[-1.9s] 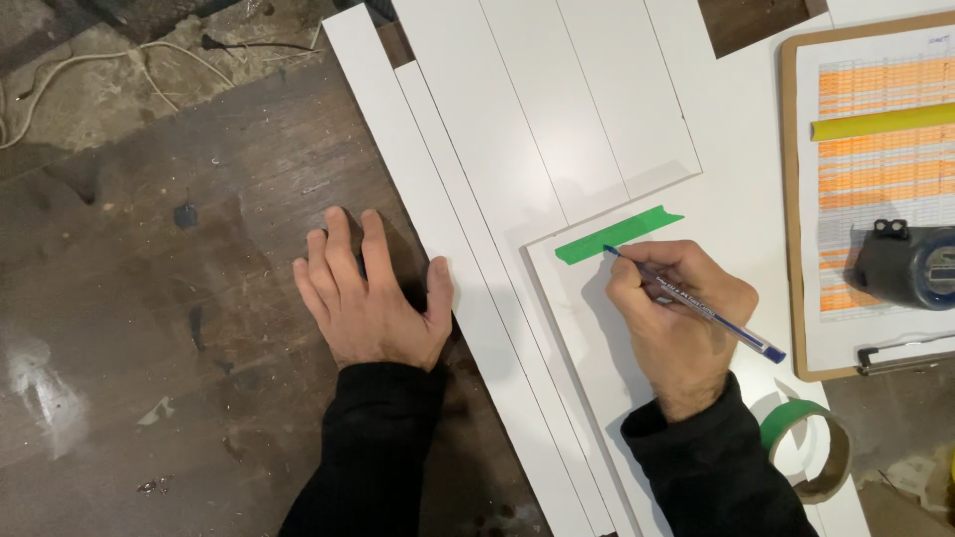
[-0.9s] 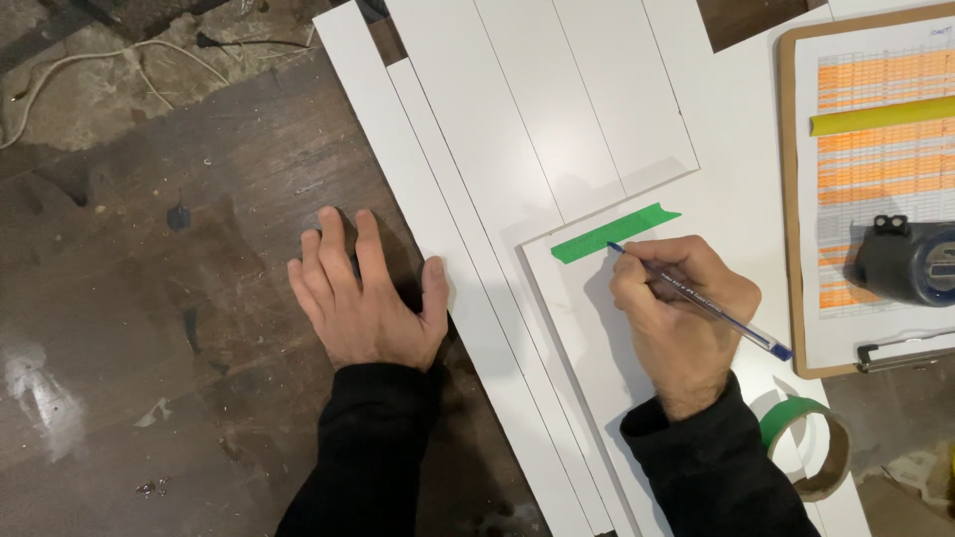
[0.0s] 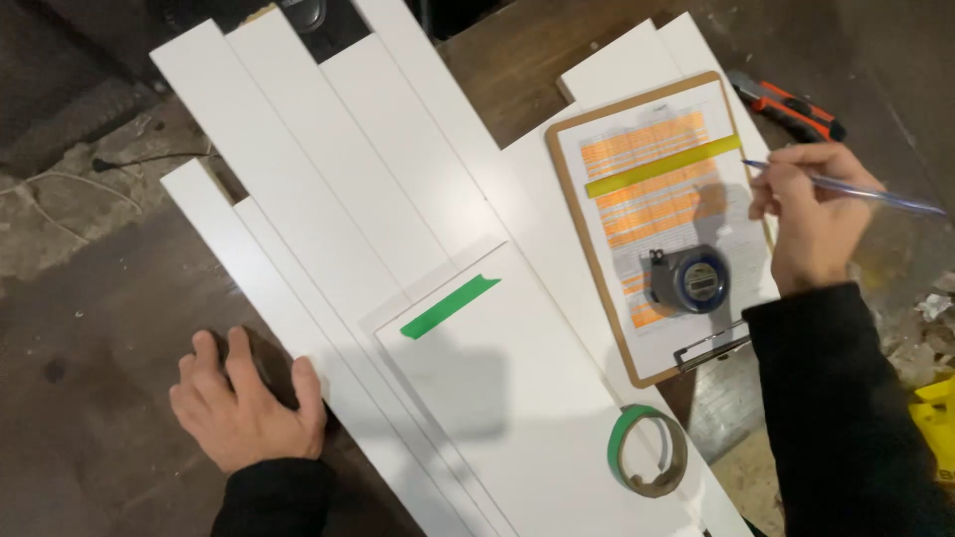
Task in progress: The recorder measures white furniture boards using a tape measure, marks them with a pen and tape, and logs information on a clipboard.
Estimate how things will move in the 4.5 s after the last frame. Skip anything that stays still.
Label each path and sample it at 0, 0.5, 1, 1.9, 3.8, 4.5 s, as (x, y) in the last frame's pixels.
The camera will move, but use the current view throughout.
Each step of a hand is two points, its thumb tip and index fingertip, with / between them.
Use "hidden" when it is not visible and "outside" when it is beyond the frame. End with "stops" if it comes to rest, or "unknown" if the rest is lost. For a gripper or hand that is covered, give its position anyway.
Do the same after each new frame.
blue ballpoint pen: (843, 186) (800, 149) (791, 152) (814, 120) outside hidden
white board with green tape label: (545, 440) (545, 440) (545, 440) (545, 440) outside outside
right hand: (778, 170)/(774, 172) (726, 150)/(728, 149) (715, 156)/(714, 152) (739, 149)/(727, 165) outside outside

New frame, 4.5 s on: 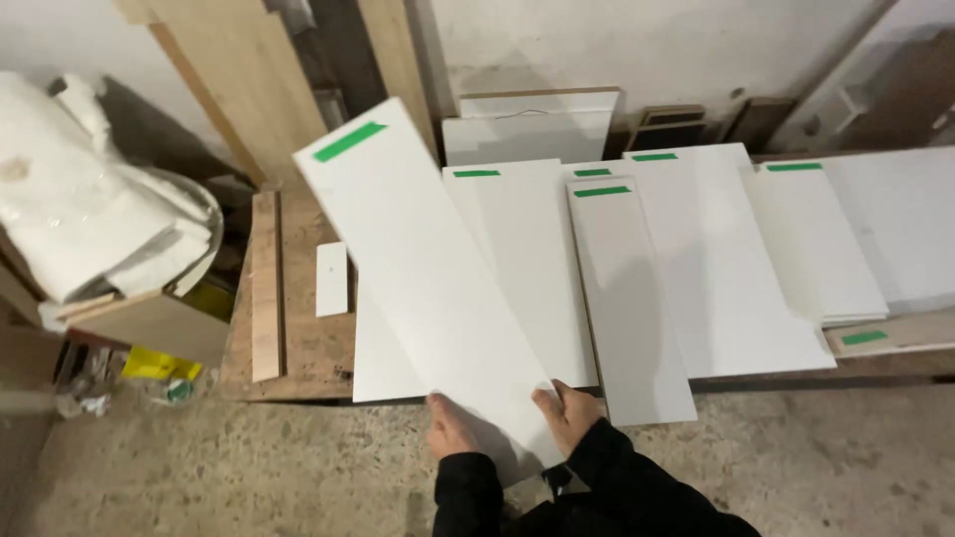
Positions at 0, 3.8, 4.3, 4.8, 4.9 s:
white board with green tape label: (436, 291) (588, 338) (581, 315) (579, 299) (573, 309)
left hand: (431, 397)/(457, 422) (555, 423)/(536, 430) (549, 410)/(535, 419) (550, 395)/(525, 404) (542, 409)/(514, 412)

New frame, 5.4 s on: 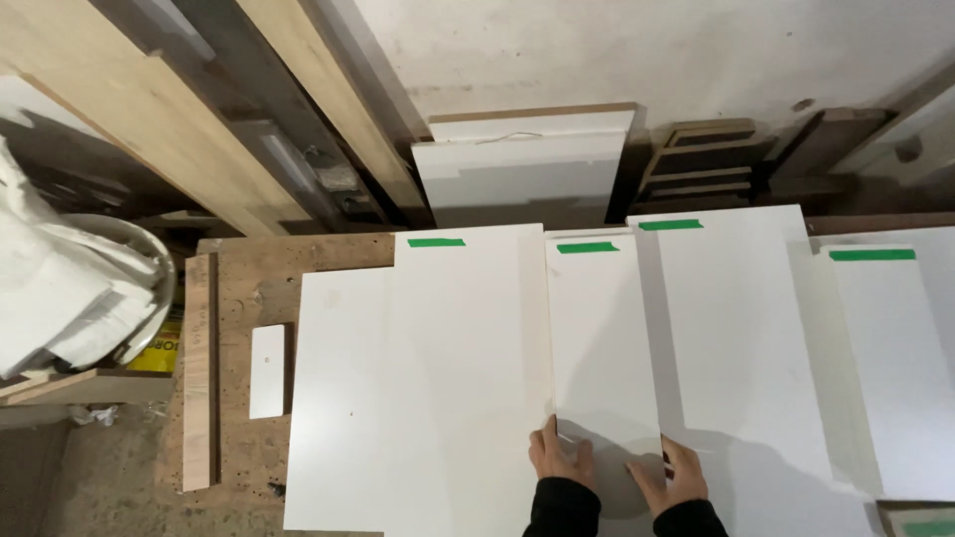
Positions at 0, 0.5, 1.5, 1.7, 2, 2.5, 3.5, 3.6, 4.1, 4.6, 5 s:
white board with green tape label: (604, 380) (644, 376) (684, 508) stops
left hand: (582, 443)/(549, 415) (585, 419)/(562, 398) (622, 525)/(580, 502) outside/(522, 535) outside outside outside outside outside outside outside
right hand: (629, 456)/(656, 430) (658, 443)/(667, 408) (719, 498)/(712, 443) (653, 448)/(636, 397) (508, 478)/(473, 454) outside outside outside outside outside outside

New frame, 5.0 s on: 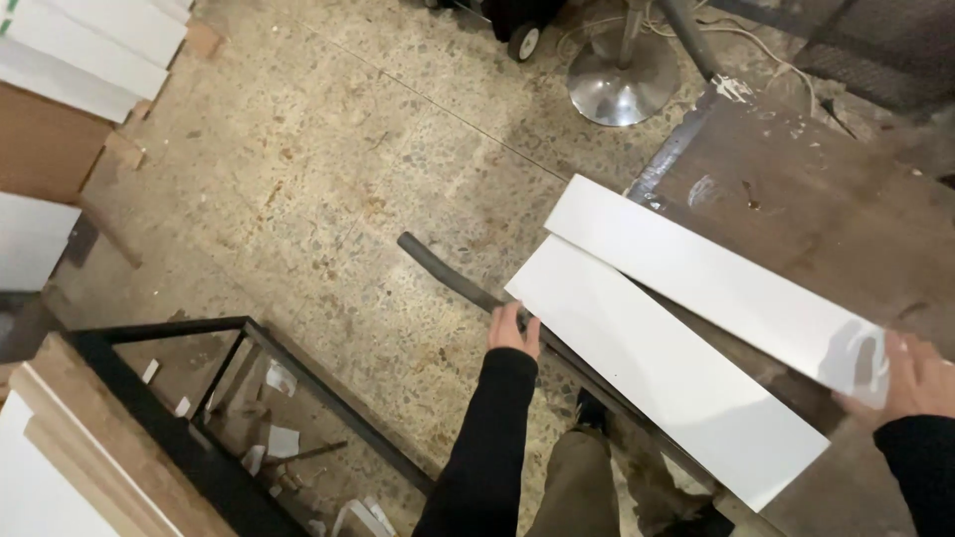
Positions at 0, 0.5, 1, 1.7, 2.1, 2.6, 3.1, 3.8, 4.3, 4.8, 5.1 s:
long narrow white board: (713, 286) (836, 335) (836, 335) hidden hidden hidden hidden hidden hidden hidden hidden
wider plain white board: (664, 370) (672, 389) outside outside outside outside outside outside outside outside outside
left hand: (533, 319)/(516, 302) (553, 293)/(538, 275) (612, 310)/(605, 303) outside outside unknown
right hand: (838, 402)/(881, 336) (807, 484)/(857, 517) outside outside outside outside outside outside outside outside outside

